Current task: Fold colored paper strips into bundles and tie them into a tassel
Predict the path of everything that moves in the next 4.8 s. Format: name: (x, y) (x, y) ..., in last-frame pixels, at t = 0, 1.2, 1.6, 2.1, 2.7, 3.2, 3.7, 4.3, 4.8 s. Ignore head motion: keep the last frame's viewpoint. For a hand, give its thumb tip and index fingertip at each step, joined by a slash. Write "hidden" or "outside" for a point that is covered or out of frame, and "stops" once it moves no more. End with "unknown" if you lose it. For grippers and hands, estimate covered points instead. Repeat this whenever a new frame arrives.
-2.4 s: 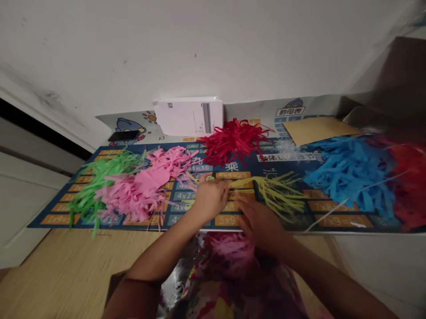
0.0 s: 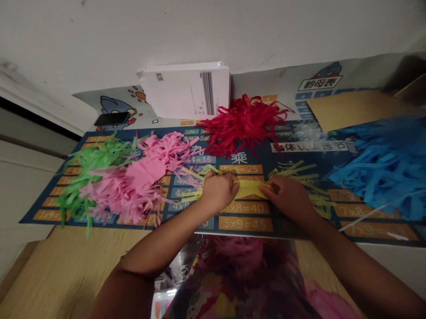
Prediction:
left hand: (237, 182)/(234, 181) (233, 190)/(238, 190) (234, 190)/(235, 192) (233, 183)/(230, 185) (243, 188)/(239, 184) (232, 192)/(231, 193) (231, 186)/(226, 189) (244, 192)/(240, 188) (235, 194)/(235, 194)
right hand: (262, 185)/(270, 189) (266, 191)/(260, 186) (269, 186)/(269, 189) (267, 181)/(272, 185) (257, 184)/(258, 185) (267, 186)/(267, 189) (266, 185)/(270, 188) (258, 185)/(260, 189) (267, 190)/(266, 193)

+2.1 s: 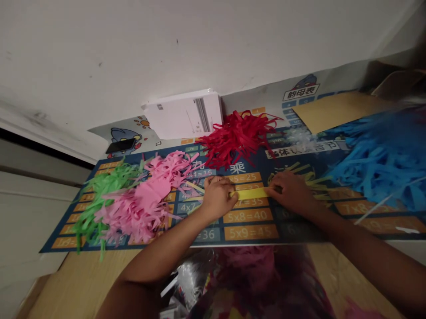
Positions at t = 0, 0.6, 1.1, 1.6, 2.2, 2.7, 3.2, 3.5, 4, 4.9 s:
yellow fringed paper: (251, 193) (251, 190) (250, 195) (251, 196) (251, 193) (252, 198) (253, 198) (254, 199) (278, 245) (277, 283)
left hand: (235, 193)/(233, 195) (245, 196)/(240, 193) (234, 201)/(234, 202) (234, 195)/(229, 199) (245, 200)/(241, 197) (238, 202)/(238, 203) (238, 199)/(235, 199) (245, 204)/(249, 203) (261, 240)/(266, 237) (271, 261)/(280, 263)
right hand: (268, 186)/(273, 190) (257, 191)/(259, 192) (268, 192)/(268, 195) (267, 191)/(272, 193) (258, 192)/(261, 196) (268, 196)/(268, 198) (269, 194)/(272, 195) (263, 197)/(263, 201) unknown

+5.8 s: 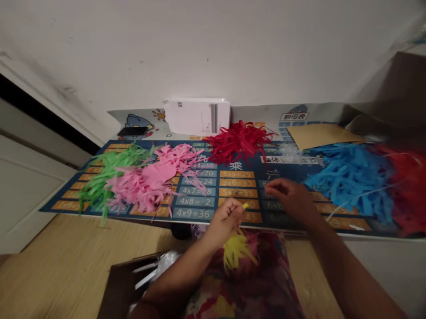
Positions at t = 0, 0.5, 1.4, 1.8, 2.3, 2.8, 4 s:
yellow fringed paper: (237, 243) (239, 219) (244, 226) (244, 225) (242, 224) (251, 224) (243, 230)
left hand: (245, 206)/(239, 213) (249, 216)/(248, 218) (253, 225)/(254, 226) (255, 225)/(258, 226) (255, 225)/(253, 223) (255, 226)/(258, 227) (256, 212)/(252, 210)
right hand: (269, 185)/(269, 186) (252, 218)/(255, 215) (255, 228)/(255, 228) (259, 226)/(256, 224) stops

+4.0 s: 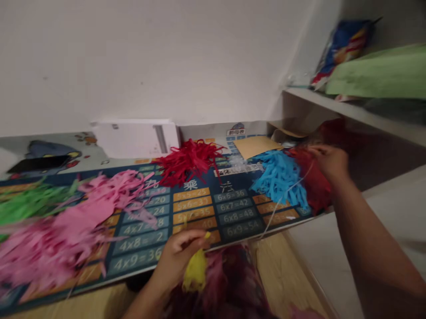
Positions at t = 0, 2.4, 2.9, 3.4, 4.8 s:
yellow fringed paper: (196, 264) hidden hidden (199, 278) (199, 278)
green fringed paper: (27, 204) outside outside outside outside
pile of pink fringed paper: (77, 223) (77, 223) (77, 223) (81, 223) (117, 220)
left hand: (208, 237)/(206, 235) (2, 223)/(1, 224) outside (79, 254)/(82, 248) outside

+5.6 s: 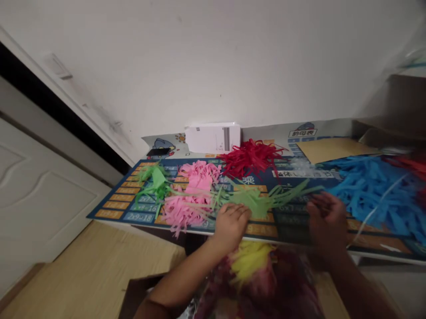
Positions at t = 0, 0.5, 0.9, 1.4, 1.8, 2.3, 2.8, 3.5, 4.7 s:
green fringed paper: (250, 203) (257, 215) (257, 213) (256, 211) (256, 209) (257, 209) (260, 205) (258, 205) (254, 206)
left hand: (247, 217)/(254, 214) (253, 231)/(259, 226) (253, 229)/(259, 225) (248, 209)/(245, 214) (246, 207)/(244, 209) (247, 205)/(246, 200) (253, 215)/(249, 213) (246, 210)/(248, 212) (245, 207)/(242, 210)
right hand: (305, 201)/(313, 193) (279, 202)/(285, 193) (275, 224)/(265, 220) (266, 207)/(268, 210) (263, 205)/(269, 209) (266, 198)/(272, 198) (270, 202)/(263, 200) (272, 203)/(264, 202) (264, 202)/(271, 207)

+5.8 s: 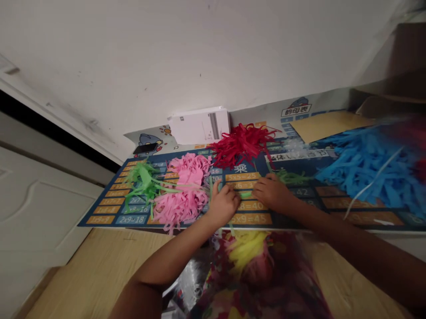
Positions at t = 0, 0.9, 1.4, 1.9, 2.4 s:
right hand: (254, 193)/(256, 197) (262, 191)/(265, 192) (253, 190)/(255, 195) (263, 195)/(263, 199) (264, 194)/(268, 196)

